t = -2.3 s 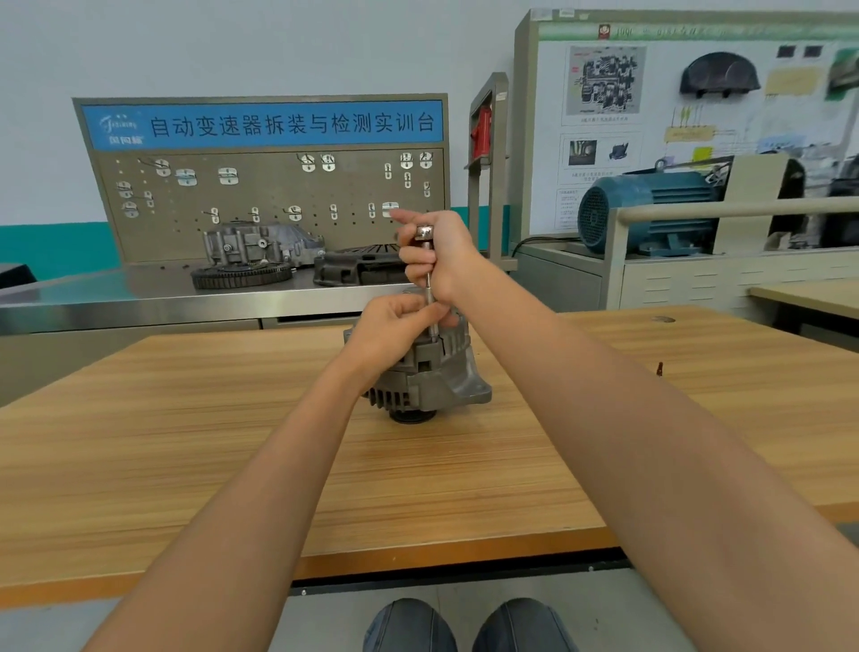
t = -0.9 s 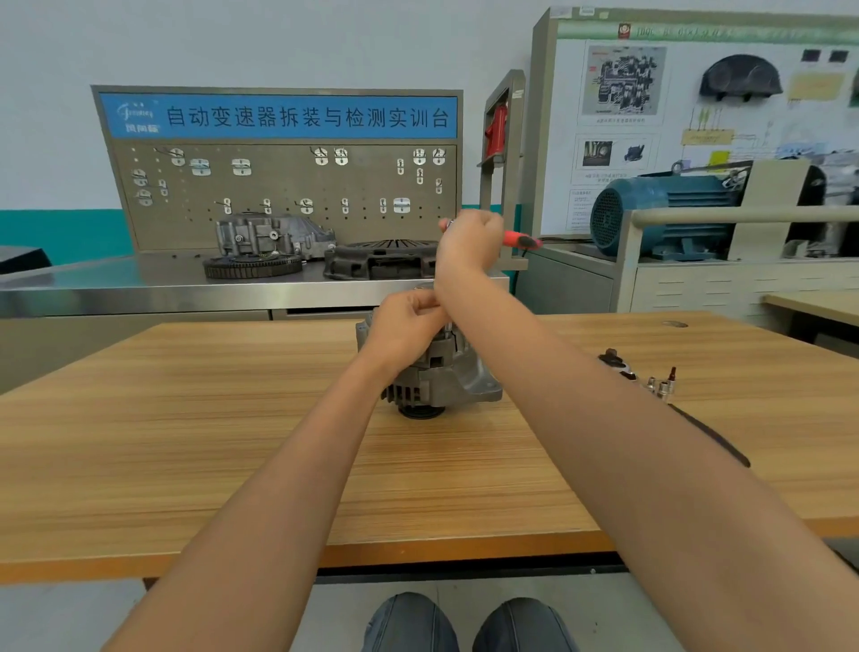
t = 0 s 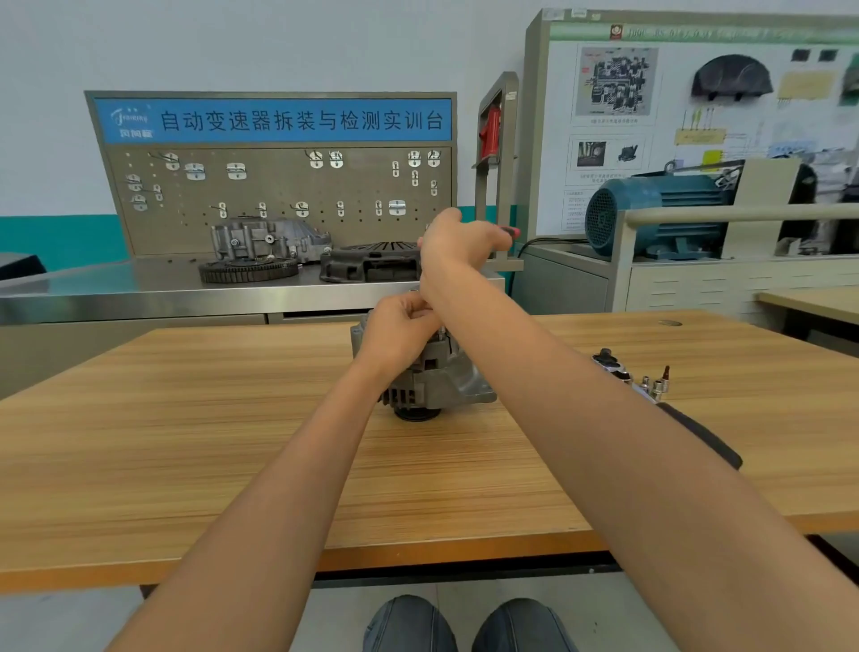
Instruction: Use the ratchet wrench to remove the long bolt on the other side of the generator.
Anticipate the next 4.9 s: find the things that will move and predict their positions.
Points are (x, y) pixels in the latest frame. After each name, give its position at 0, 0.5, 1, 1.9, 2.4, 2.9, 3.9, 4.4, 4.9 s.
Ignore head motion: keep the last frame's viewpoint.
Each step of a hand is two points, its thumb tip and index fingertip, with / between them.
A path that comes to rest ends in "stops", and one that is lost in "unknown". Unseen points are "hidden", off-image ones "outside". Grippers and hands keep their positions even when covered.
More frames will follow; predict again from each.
red-handled ratchet wrench with extension: (497, 234) (436, 239) (452, 242) (437, 251) (429, 241) (488, 227) (480, 226) (430, 240) (433, 239)
left hand: (439, 316)/(447, 335) (453, 299)/(465, 311) (451, 294)/(466, 301) (452, 307)/(459, 308) (448, 295)/(461, 304) (437, 314)/(445, 317) (449, 304)/(456, 311) stops
right hand: (452, 221)/(473, 232) (415, 235)/(395, 233) (463, 224)/(441, 222) (435, 225)/(428, 222) (411, 235)/(388, 239) (457, 223)/(451, 227) (438, 218)/(429, 218) (426, 228)/(415, 225) (435, 230)/(419, 229)

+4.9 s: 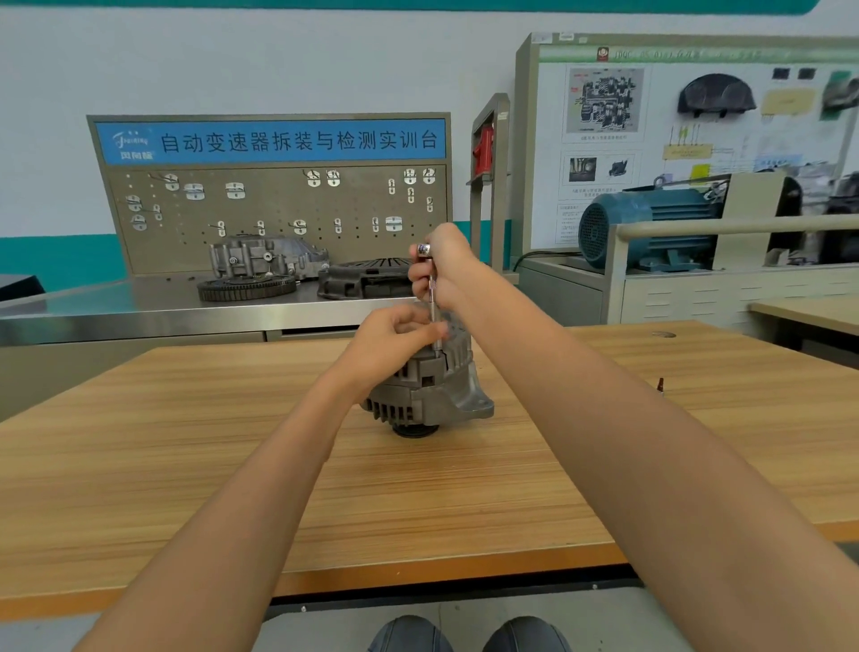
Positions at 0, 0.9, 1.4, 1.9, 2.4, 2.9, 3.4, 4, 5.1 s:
red-handled ratchet wrench with extension: (428, 259) (408, 264) (411, 263) (479, 243) (428, 259) (420, 256) (418, 255) (431, 256) (410, 262)
left hand: (447, 326)/(446, 326) (447, 327)/(445, 329) (448, 323)/(450, 332) (433, 336)/(438, 342) (451, 327)/(455, 335) stops
right hand: (430, 250)/(415, 250) (396, 251)/(386, 253) (388, 251)/(371, 254) (450, 240)/(437, 242) (402, 246)/(385, 252) (425, 247)/(416, 247) (424, 246)/(414, 246) (399, 245)/(372, 259) (407, 247)/(398, 248)

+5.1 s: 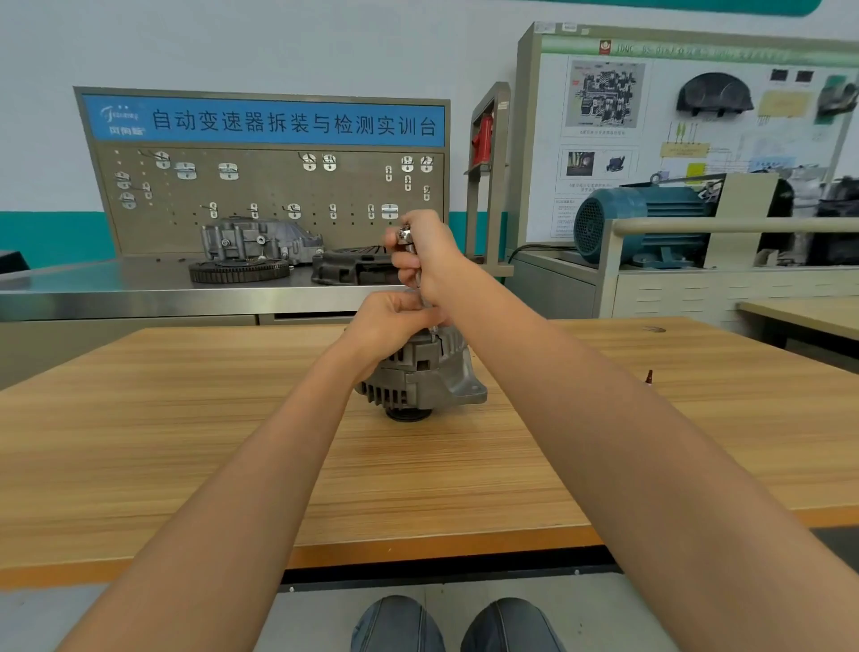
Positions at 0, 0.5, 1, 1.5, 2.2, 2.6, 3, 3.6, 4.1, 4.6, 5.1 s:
red-handled ratchet wrench with extension: (408, 246) (430, 245) (497, 237) (438, 240) (426, 244) (477, 234) (429, 246) (500, 245) (429, 237) stops
left hand: (445, 314)/(450, 318) (458, 313)/(456, 324) (432, 313)/(438, 321) (453, 310)/(460, 317) (448, 316)/(455, 320) (420, 319)/(427, 329) (449, 311)/(459, 319) (432, 324)/(436, 332) (445, 309)/(454, 320) stops
right hand: (406, 231)/(396, 232) (426, 231)/(415, 232) (463, 227)/(455, 232) (413, 227)/(389, 229) (420, 228)/(405, 230) (445, 206)/(423, 234) (442, 222)/(413, 240) (463, 233)/(449, 233) (413, 229)/(403, 230) (445, 225)/(436, 220) (428, 230)/(416, 229)

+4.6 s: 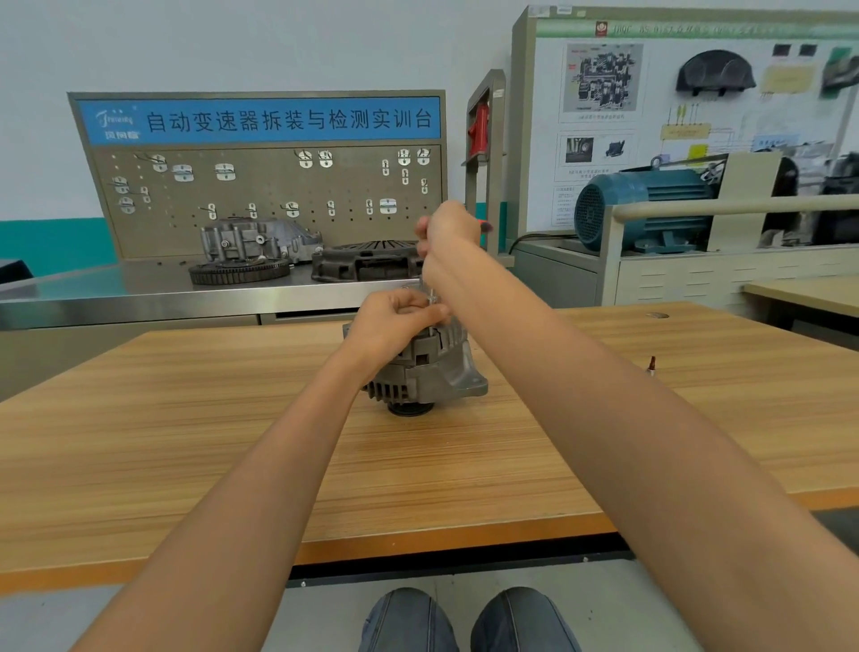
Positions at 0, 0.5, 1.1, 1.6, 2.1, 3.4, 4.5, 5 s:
red-handled ratchet wrench with extension: (429, 242) (426, 236) (427, 228) (425, 229) (417, 228) (421, 232) (408, 235) (415, 233)
right hand: (440, 218)/(431, 212) (423, 223)/(410, 223) (416, 225)/(408, 222) (415, 226)/(409, 221) (430, 221)/(414, 224) (415, 220)/(404, 221) (407, 224)/(393, 225) (409, 221)/(401, 222)

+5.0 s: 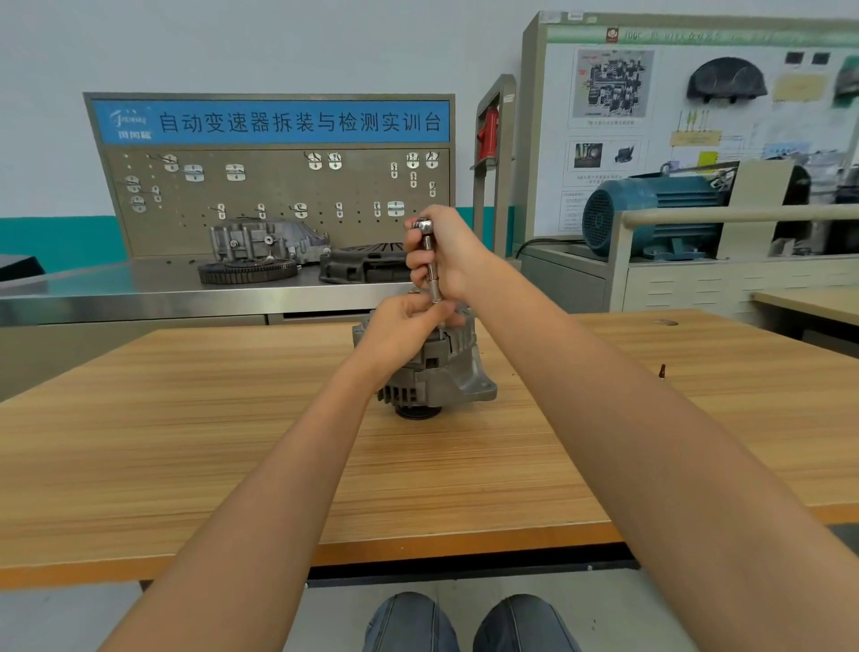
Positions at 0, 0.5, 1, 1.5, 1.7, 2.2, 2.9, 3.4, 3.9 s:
red-handled ratchet wrench with extension: (427, 237) (402, 244) (429, 235) (425, 233) (424, 237) (433, 236) (477, 219) (482, 223) (493, 225)
left hand: (452, 301)/(466, 308) (446, 307)/(457, 319) (455, 307)/(466, 310) (460, 309)/(462, 319) (453, 308)/(462, 316) (457, 310)/(465, 310) (434, 320)/(444, 332) (442, 316)/(449, 324) (443, 316)/(451, 321)
right hand: (421, 224)/(413, 226) (396, 225)/(385, 233) (432, 224)/(419, 227) (431, 224)/(421, 229) (424, 222)/(411, 225) (434, 220)/(422, 225) (455, 214)/(433, 225) (460, 216)/(439, 228) (466, 216)/(442, 228)

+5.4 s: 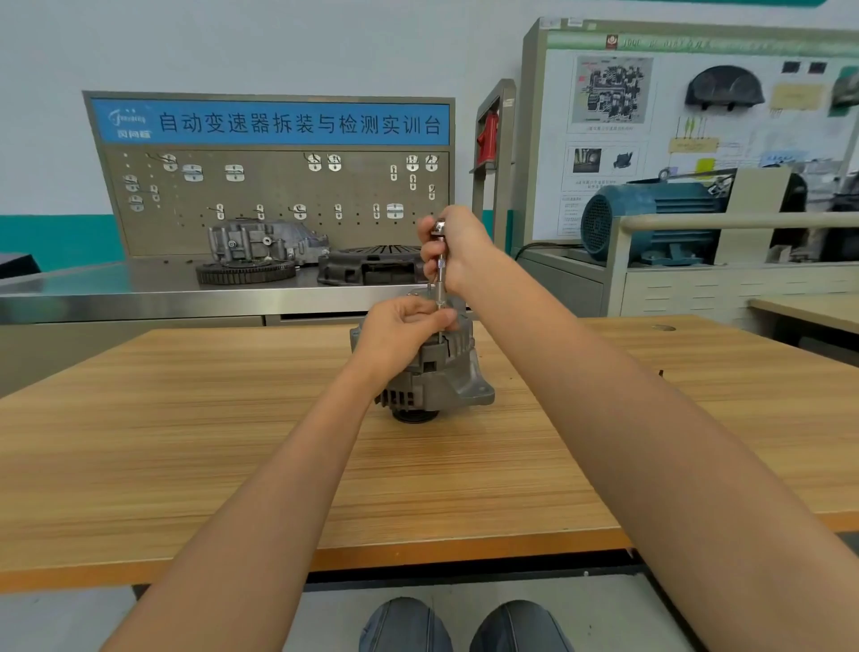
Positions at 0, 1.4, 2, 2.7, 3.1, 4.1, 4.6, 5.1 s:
red-handled ratchet wrench with extension: (440, 239) (425, 238) (430, 238) (382, 248) (487, 219) (429, 239) (420, 239) (416, 236)
left hand: (454, 314)/(454, 316) (451, 306)/(465, 311) (451, 309)/(466, 308) (439, 317)/(443, 330) (428, 317)/(429, 327) (451, 314)/(465, 314) stops
right hand: (438, 227)/(429, 219) (415, 230)/(396, 226) (422, 226)/(419, 223) (377, 237)/(367, 235) (451, 220)/(434, 228) (432, 225)/(417, 221) (407, 225)/(401, 223) (407, 218)/(388, 208)

